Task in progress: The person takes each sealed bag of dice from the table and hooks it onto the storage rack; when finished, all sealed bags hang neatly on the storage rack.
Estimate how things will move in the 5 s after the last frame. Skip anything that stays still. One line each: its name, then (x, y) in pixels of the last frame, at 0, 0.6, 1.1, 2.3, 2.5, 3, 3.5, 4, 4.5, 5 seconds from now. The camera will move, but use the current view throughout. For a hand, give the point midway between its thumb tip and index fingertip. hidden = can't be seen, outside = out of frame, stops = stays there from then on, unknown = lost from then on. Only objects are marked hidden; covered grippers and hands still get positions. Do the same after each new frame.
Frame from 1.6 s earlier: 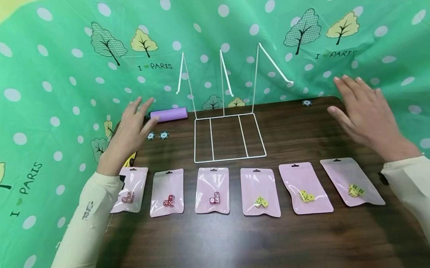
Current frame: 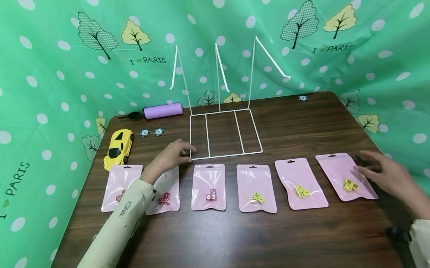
pink bag with yellow dice: (346, 176) (346, 177) (345, 177) (324, 123) (321, 116) (307, 110) (290, 104) (269, 81) (260, 68) (255, 62)
right hand: (369, 161) (368, 173) (367, 174) (349, 118) (346, 111) (334, 104) (314, 99) (289, 74) (279, 63) (304, 70)

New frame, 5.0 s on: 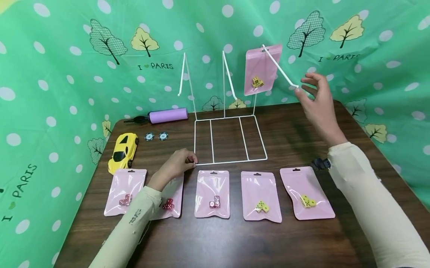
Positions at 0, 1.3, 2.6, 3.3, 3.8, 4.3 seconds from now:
pink bag with yellow dice: (306, 193) (306, 193) (304, 195) (306, 179) (311, 145) (304, 125)
right hand: (310, 79) (355, 168) (325, 189) (328, 174) (341, 142) (340, 122)

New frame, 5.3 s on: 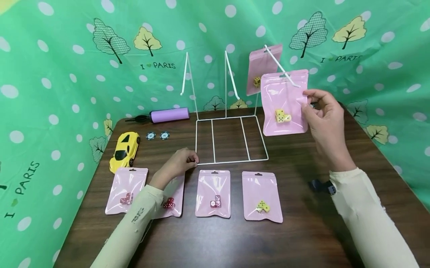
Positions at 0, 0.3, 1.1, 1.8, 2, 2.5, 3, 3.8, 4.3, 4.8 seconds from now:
pink bag with yellow dice: (285, 103) (275, 89) (271, 79) stops
pink bag with yellow dice: (261, 196) (261, 196) (261, 196) (261, 196) (261, 196) (261, 196) (261, 196) (260, 196) (261, 176) (260, 144)
right hand: (311, 97) (300, 84) (304, 88) (328, 130) (326, 147) (308, 184) (284, 191) (279, 193) (282, 174) (287, 144)

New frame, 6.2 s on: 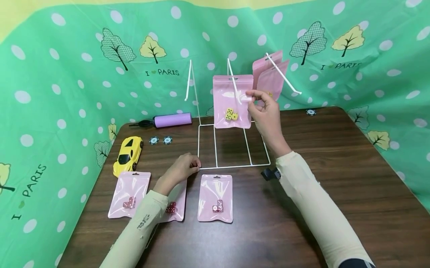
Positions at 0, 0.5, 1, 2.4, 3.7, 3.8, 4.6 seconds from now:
pink bag with yellow dice: (232, 101) (231, 93) (231, 88) stops
pink bag with red dice: (129, 194) (129, 194) (129, 194) (129, 194) (131, 198) (131, 198) (136, 164)
left hand: (205, 169) (204, 169) (205, 169) (142, 175) (129, 198) (129, 199) (133, 167)
right hand: (255, 99) (253, 90) (261, 93) (278, 160) stops

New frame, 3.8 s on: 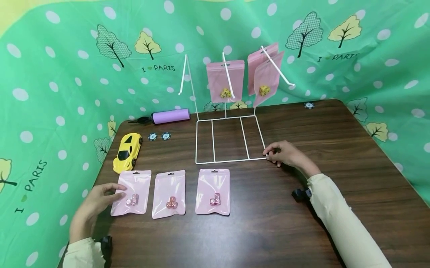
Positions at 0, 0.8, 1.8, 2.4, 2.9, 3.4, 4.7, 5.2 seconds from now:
pink bag with red dice: (131, 193) (133, 159) (182, 117) (185, 96) (186, 85) (189, 78) stops
left hand: (129, 193) (131, 162) (178, 125) (183, 102) (184, 91) (157, 104) (170, 188) (172, 196)

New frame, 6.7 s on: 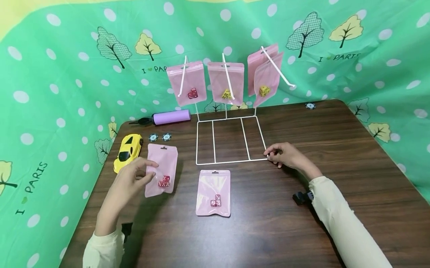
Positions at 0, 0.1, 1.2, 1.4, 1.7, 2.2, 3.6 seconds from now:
pink bag with red dice: (161, 170) (160, 165) (175, 122) (179, 118) (182, 120) (185, 107) (187, 88)
left hand: (161, 172) (161, 167) (170, 129) (174, 125) (177, 125) (183, 110) (182, 166)

